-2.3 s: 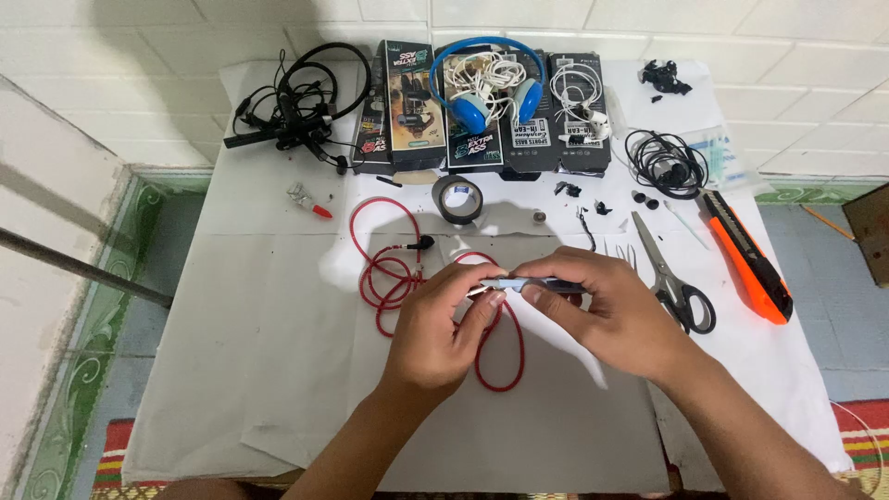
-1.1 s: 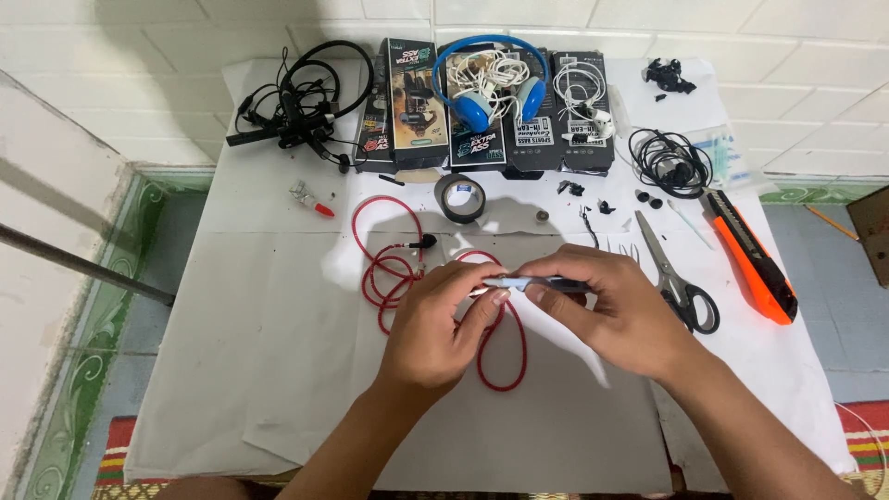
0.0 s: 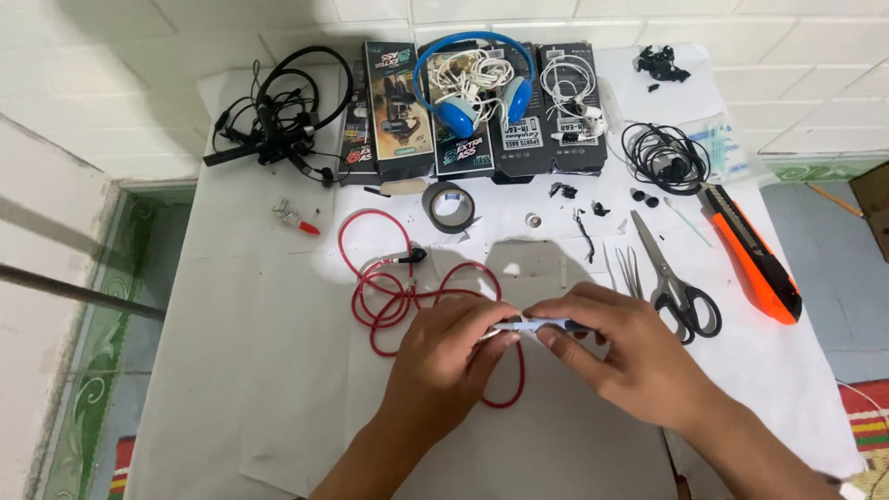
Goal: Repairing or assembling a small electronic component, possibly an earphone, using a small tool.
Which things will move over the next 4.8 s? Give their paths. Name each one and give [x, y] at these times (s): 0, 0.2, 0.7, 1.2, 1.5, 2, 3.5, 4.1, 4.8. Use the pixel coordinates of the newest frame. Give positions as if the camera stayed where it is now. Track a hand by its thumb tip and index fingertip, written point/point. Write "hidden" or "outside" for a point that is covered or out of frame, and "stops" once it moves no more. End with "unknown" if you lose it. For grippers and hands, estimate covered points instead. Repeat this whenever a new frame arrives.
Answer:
small light-blue and black craft knife: [543, 325] [544, 323] [548, 296] [545, 294] [543, 295] [541, 289] [546, 278] [545, 282] [542, 285]
white earbud on red cable: [497, 331] [497, 328] [498, 301] [496, 297] [494, 295] [500, 294] [501, 287] [498, 291] [494, 291]
left hand: [515, 337]/[513, 316] [511, 338]/[509, 316] [516, 310]/[516, 290] [513, 306]/[514, 285] [512, 303]/[514, 278] [514, 302]/[516, 286] [516, 295]/[518, 269] [516, 299]/[517, 278] [508, 303]/[512, 277]
right hand: [549, 344]/[531, 321] [546, 341]/[538, 317] [546, 312]/[531, 290] [543, 310]/[531, 290] [538, 309]/[525, 294] [539, 304]/[526, 288] [542, 295]/[530, 271] [539, 297]/[528, 277] [539, 299]/[529, 279]

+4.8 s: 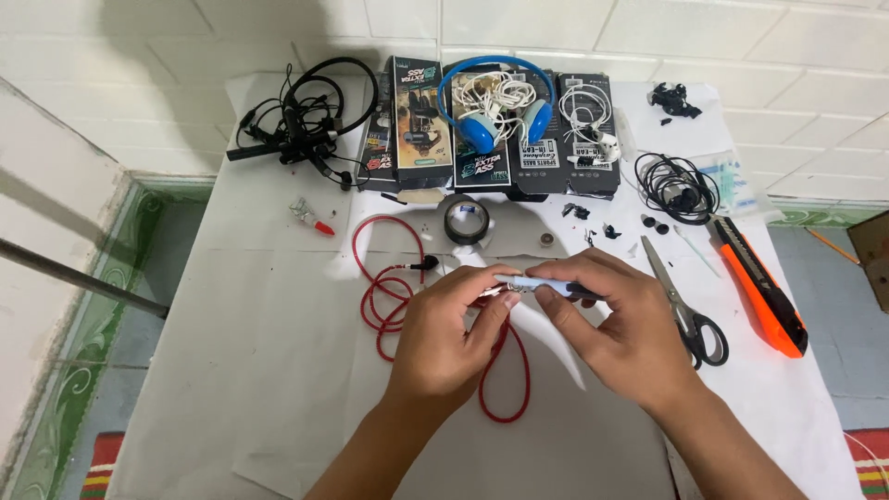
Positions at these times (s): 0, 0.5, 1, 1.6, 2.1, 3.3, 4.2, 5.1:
small light-blue and black craft knife: [546, 285] [545, 289] [543, 290] [558, 279] [581, 284] [578, 285] [552, 275] [547, 288]
white earbud on red cable: [497, 289] [494, 292] [491, 291] [498, 286] [509, 296] [513, 302] [513, 289] [504, 290]
left hand: [511, 302]/[516, 275] [511, 302]/[512, 278] [508, 301]/[510, 275] [509, 300]/[511, 273] [522, 305]/[528, 280] [526, 315]/[522, 289] [521, 309]/[514, 285] [516, 304]/[508, 281]
right hand: [543, 299]/[533, 278] [539, 304]/[526, 282] [534, 303]/[525, 283] [549, 293]/[536, 268] [534, 297]/[532, 300] [533, 295]/[531, 307] [567, 279]/[528, 280] [546, 295]/[534, 296]

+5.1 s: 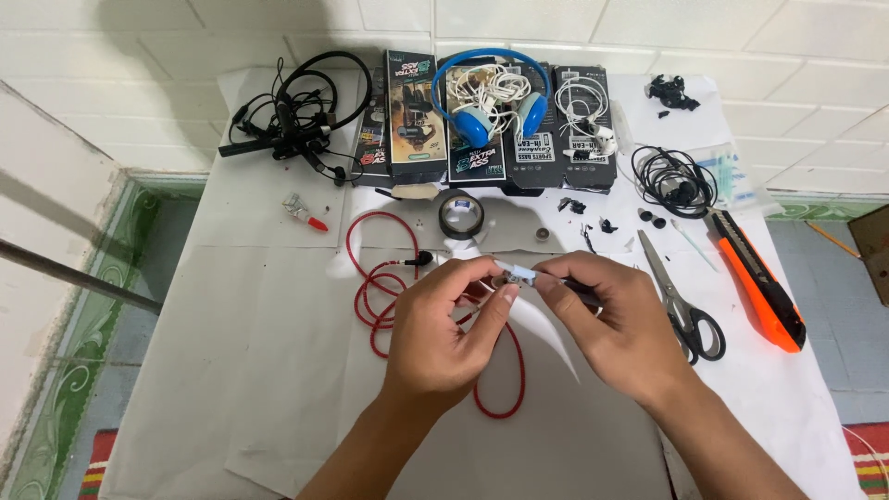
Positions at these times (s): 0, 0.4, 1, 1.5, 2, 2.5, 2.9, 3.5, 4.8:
small light-blue and black craft knife: [545, 281] [544, 284] [545, 280] [559, 268] [562, 274] [556, 282] [552, 279] stops
white earbud on red cable: [500, 282] [499, 285] [499, 284] [512, 284] [516, 299] [516, 304] [522, 307] [506, 286] [510, 296]
left hand: [512, 297]/[504, 273] [514, 298]/[504, 276] [513, 296]/[506, 271] [519, 302]/[515, 280] [524, 316]/[523, 289] [525, 321]/[522, 299] [530, 324]/[531, 297] [499, 281]/[513, 269] [500, 281]/[510, 272]
right hand: [544, 288]/[531, 289] [544, 293]/[527, 293] [543, 287]/[530, 283] [549, 287]/[530, 286] [541, 300]/[534, 304] [542, 305]/[527, 304] [543, 302]/[534, 316] [556, 272]/[530, 294] [544, 291]/[529, 265]

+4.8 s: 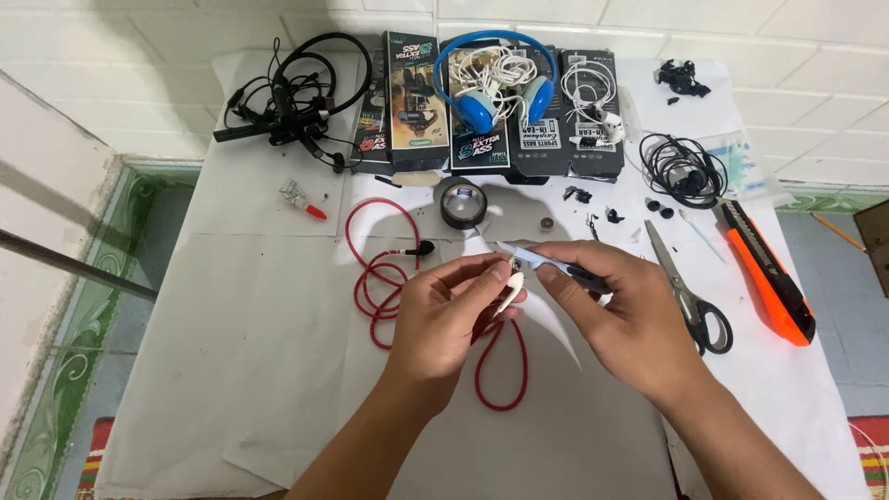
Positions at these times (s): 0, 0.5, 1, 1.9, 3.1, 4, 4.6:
small light-blue and black craft knife: [550, 265] [548, 267] [546, 267] [549, 268] [562, 263] [587, 258] [559, 271]
white earbud on red cable: [511, 286] [510, 285] [512, 284] [509, 282] [520, 278] [543, 291] [532, 291]
left hand: [501, 271]/[512, 262] [497, 268]/[511, 266] [499, 270]/[509, 265] [492, 270]/[506, 262] [501, 275]/[510, 259] [525, 294]/[541, 285] [517, 287]/[523, 270]
right hand: [547, 281]/[531, 255] [544, 284]/[528, 256] [540, 285]/[527, 256] [546, 283]/[535, 260] [556, 282]/[542, 262] [554, 276]/[540, 276] [553, 281]/[542, 271]

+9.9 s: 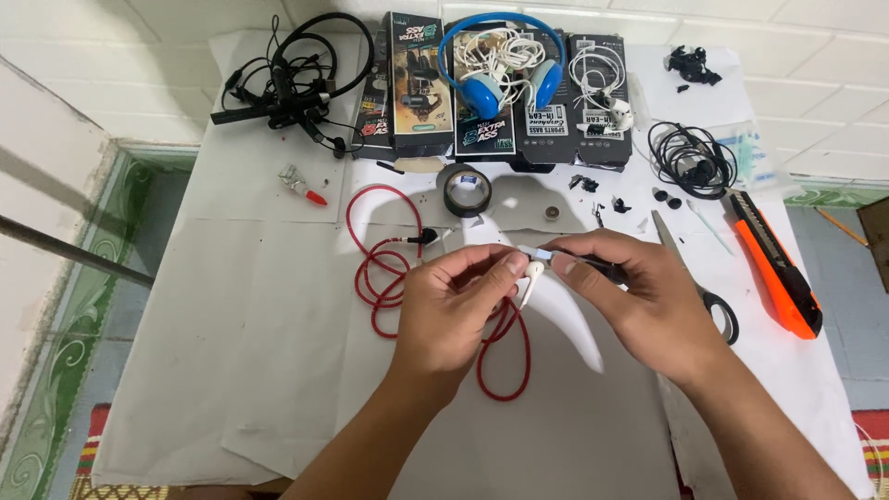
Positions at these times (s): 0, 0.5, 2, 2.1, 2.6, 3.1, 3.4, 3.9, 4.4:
right hand: [562, 270]/[547, 257] [556, 273]/[541, 262] [558, 271]/[548, 261] [550, 274]/[541, 263] [556, 272]/[545, 266] [554, 271]/[542, 265] [551, 281]/[538, 276] stops

